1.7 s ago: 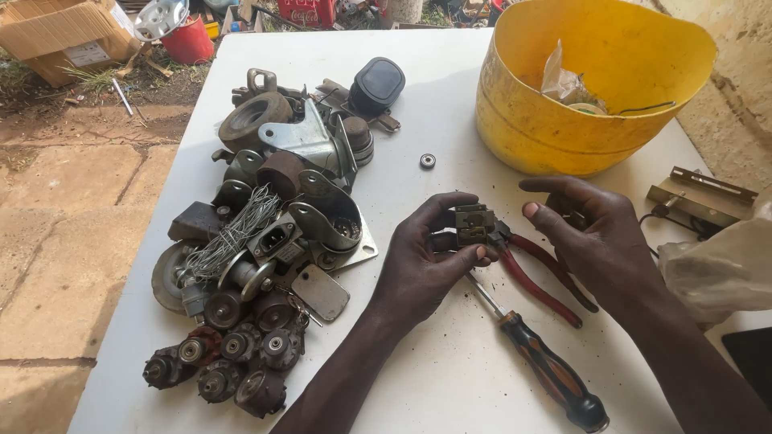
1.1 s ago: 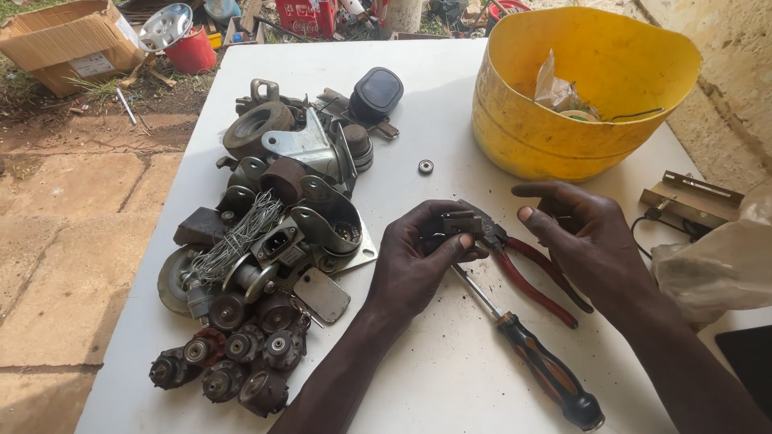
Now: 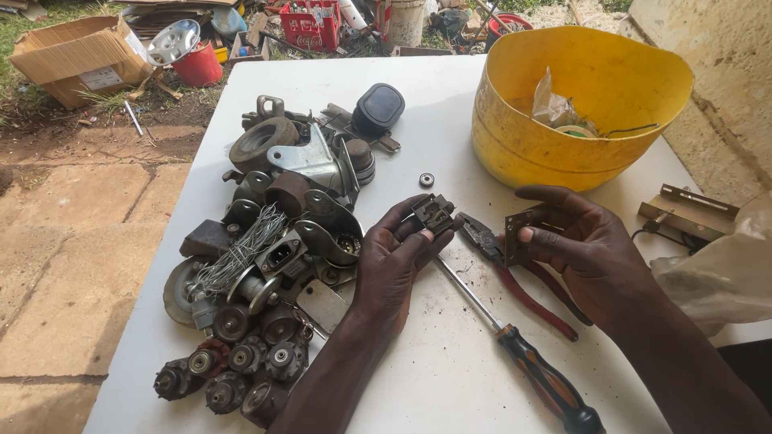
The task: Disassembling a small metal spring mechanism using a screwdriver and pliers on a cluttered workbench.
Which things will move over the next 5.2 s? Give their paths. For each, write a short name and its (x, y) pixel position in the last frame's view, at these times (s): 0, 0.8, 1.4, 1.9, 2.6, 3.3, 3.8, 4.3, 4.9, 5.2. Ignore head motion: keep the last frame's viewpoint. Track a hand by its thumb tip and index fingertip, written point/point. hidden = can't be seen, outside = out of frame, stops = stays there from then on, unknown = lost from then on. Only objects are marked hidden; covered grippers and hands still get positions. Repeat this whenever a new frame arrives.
small metal lock mechanism body: (434, 216) (455, 222) (485, 260) hidden hidden (480, 268) (479, 256) hidden hidden hidden
flat metal cover plate with keyhole: (526, 234) (502, 233) (496, 261) (494, 266) (492, 268) (495, 268) (533, 237) (491, 266) stops
left hand: (431, 232)/(431, 199) (441, 232)/(449, 205) (482, 266)/(502, 234) (482, 263)/(507, 238) (483, 261)/(507, 244) (476, 257)/(503, 249) (464, 245)/(484, 235) (475, 251)/(496, 241) (474, 254)/(505, 247) (479, 258)/(502, 246)
right hand: (522, 237)/(517, 196) (528, 220)/(529, 218) (505, 239)/(503, 233) (496, 241)/(495, 242) (492, 242)/(493, 246) (501, 241)/(501, 245) (549, 212)/(541, 215) (503, 239)/(503, 248) (495, 241)/(493, 249) (497, 241)/(495, 249)

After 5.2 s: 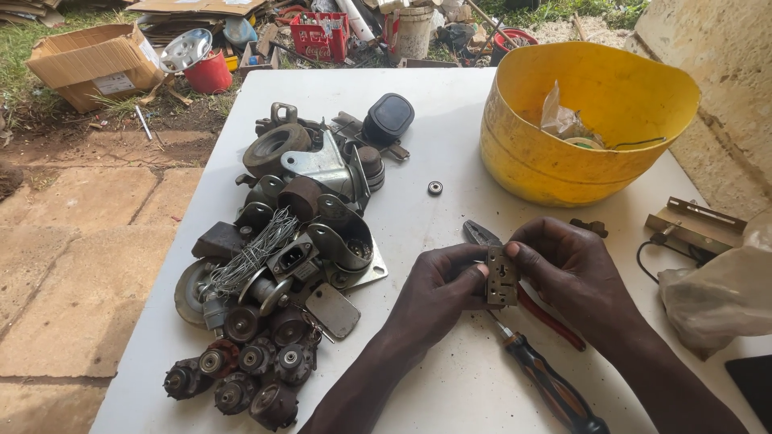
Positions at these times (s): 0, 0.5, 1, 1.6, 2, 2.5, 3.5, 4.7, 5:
flat metal cover plate with keyhole: (502, 277) (500, 277) (492, 268) (470, 249) (472, 256) (466, 249) (484, 251) (488, 251) (489, 255)
left hand: (488, 265)/(511, 254) (499, 277)/(513, 252) (488, 262)/(496, 247) (464, 241)/(470, 228) (468, 247)/(476, 235) (461, 242)/(464, 231) (478, 247)/(488, 233) (488, 255)/(495, 234) (488, 257)/(496, 240)
right hand: (506, 249)/(504, 257) (503, 250)/(500, 257) (512, 242)/(507, 246) (475, 295)/(478, 214) (500, 263)/(471, 239) (509, 249)/(517, 258) (505, 259)/(492, 249) (501, 254)/(488, 241) (499, 261)/(491, 251)

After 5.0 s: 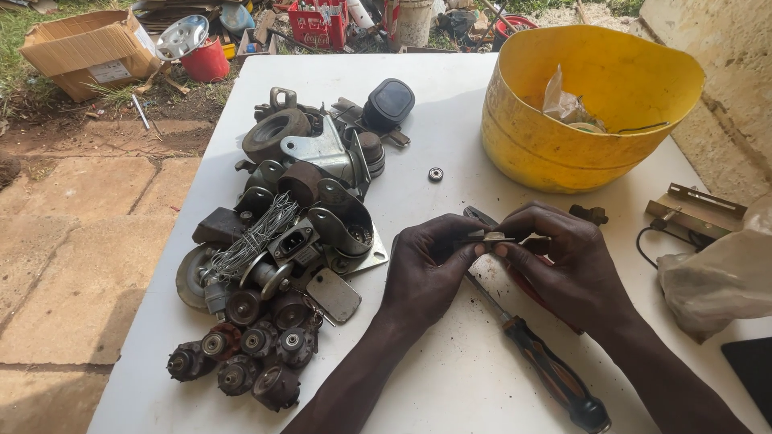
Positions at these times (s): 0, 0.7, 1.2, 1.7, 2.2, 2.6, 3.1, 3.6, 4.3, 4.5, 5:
small metal lock mechanism body: (492, 237) (489, 243) hidden hidden hidden hidden hidden (472, 239) (475, 244) stops
flat metal cover plate with keyhole: (490, 240) (490, 229) (457, 227) (450, 216) (457, 224) (454, 220) (459, 220) (473, 228) (475, 229) (480, 232) (480, 234)
left hand: (488, 242)/(497, 224) (484, 239)/(497, 232) (448, 221)/(459, 233) (440, 215)/(453, 204) (450, 222)/(460, 212) (440, 214)/(455, 217) (445, 224)/(450, 207) (457, 232)/(469, 215) (459, 235)/(473, 216) (462, 228)/(480, 221) (464, 227)/(483, 230)
right hand: (499, 245)/(491, 236) (501, 240)/(492, 232) (522, 217)/(503, 207) (590, 192)/(588, 182) (547, 247)/(539, 239) (551, 233)/(546, 224) (512, 245)/(503, 236) (501, 254)/(491, 241) (504, 237)/(495, 231) (524, 221)/(521, 222) (497, 257)/(496, 214)

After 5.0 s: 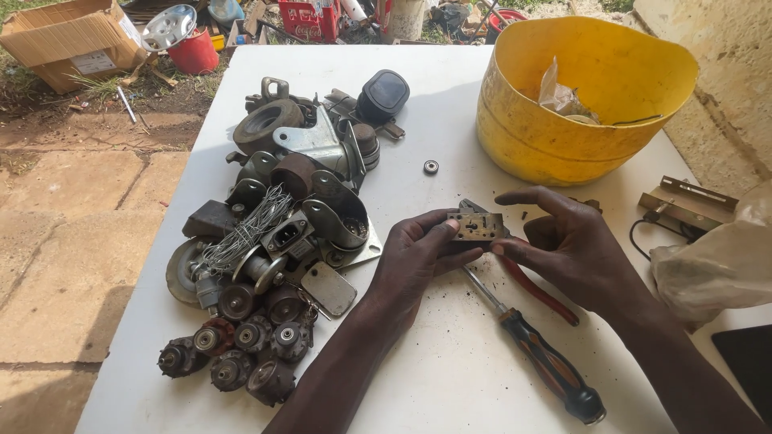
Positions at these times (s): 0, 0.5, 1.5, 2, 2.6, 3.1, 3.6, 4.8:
small metal lock mechanism body: (473, 236) (475, 236) (478, 231) (474, 233) (475, 235) hidden hidden (461, 215)
flat metal cover plate with keyhole: (476, 227) (480, 217) (510, 192) (479, 227) (481, 223) (476, 229) (476, 230) (605, 135)
left hand: (461, 219)/(480, 223) (448, 209)/(475, 217) (441, 205)/(476, 216) (440, 204)/(474, 217) (440, 204)/(476, 215) (441, 204)/(475, 215) (444, 208)/(471, 216) (431, 203)/(453, 205)
right hand: (494, 250)/(493, 206) (494, 238)/(489, 212) (523, 215)/(518, 188) (497, 248)/(495, 210) (500, 245)/(498, 209) (496, 252)/(494, 211) (498, 252)/(494, 213) (629, 158)/(596, 145)

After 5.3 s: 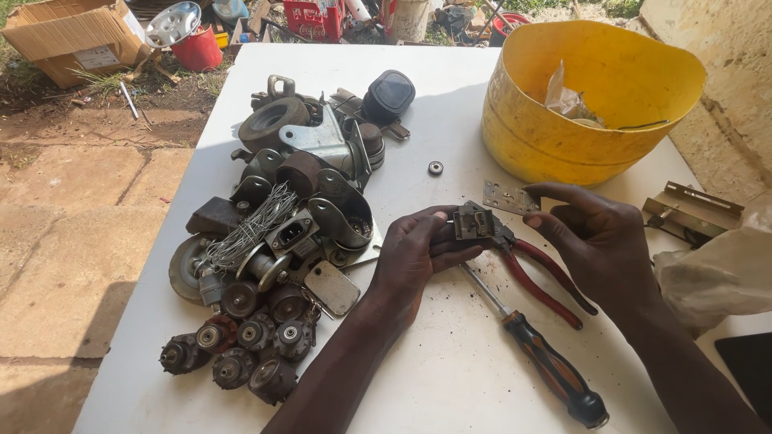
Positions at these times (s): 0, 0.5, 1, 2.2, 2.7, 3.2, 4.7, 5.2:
small metal lock mechanism body: (473, 224) (476, 227) (478, 229) (417, 230) (436, 236) (446, 229) (458, 228) (460, 227)
flat metal cover plate with keyhole: (510, 199) (511, 199) (507, 202) (511, 198) (508, 204) (502, 209) (468, 222) (467, 223)
left hand: (444, 214)/(469, 213) (456, 233)/(476, 213) (456, 231)/(477, 214) (427, 212)/(440, 208) (433, 202)/(449, 215) (420, 194)/(441, 195) (419, 194)/(455, 181) (427, 198)/(459, 184)
right hand: (525, 220)/(526, 193) (524, 220)/(528, 190) (521, 226)/(525, 194) (522, 224)/(531, 195) (518, 230)/(529, 196) (514, 233)/(523, 200) (475, 253)/(490, 222) (474, 254)/(488, 225)

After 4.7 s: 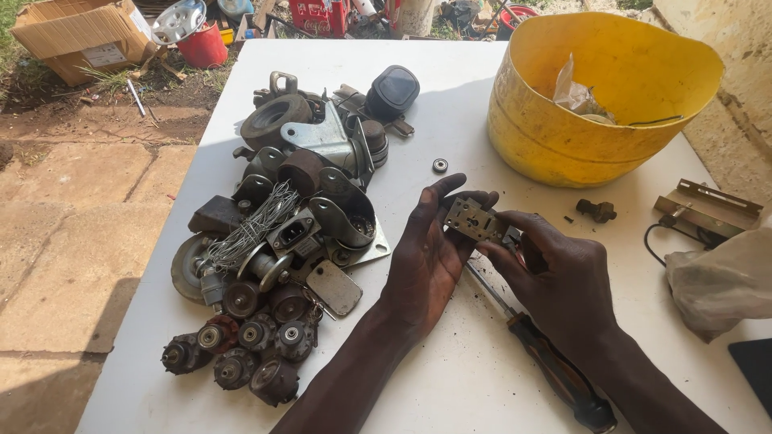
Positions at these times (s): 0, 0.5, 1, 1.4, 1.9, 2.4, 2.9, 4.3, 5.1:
flat metal cover plate with keyhole: (475, 221) (474, 222) (474, 221) (491, 221) (491, 231) (519, 205) (506, 209) (500, 214) (469, 227)
left hand: (425, 193)/(462, 179) (433, 196)/(466, 182) (438, 199)/(466, 181) (435, 197)/(465, 185) (439, 198)/(471, 185) (436, 197)/(468, 182) (442, 198)/(478, 182) (440, 196)/(477, 178) (437, 197)/(466, 185)
right hand: (482, 252)/(497, 220) (481, 254)/(496, 223) (481, 254)/(497, 226) (516, 223)/(514, 237) (516, 222)/(510, 237) (541, 205)/(537, 215) (530, 211)/(524, 216) (526, 214)/(521, 221) (492, 249)/(493, 237)

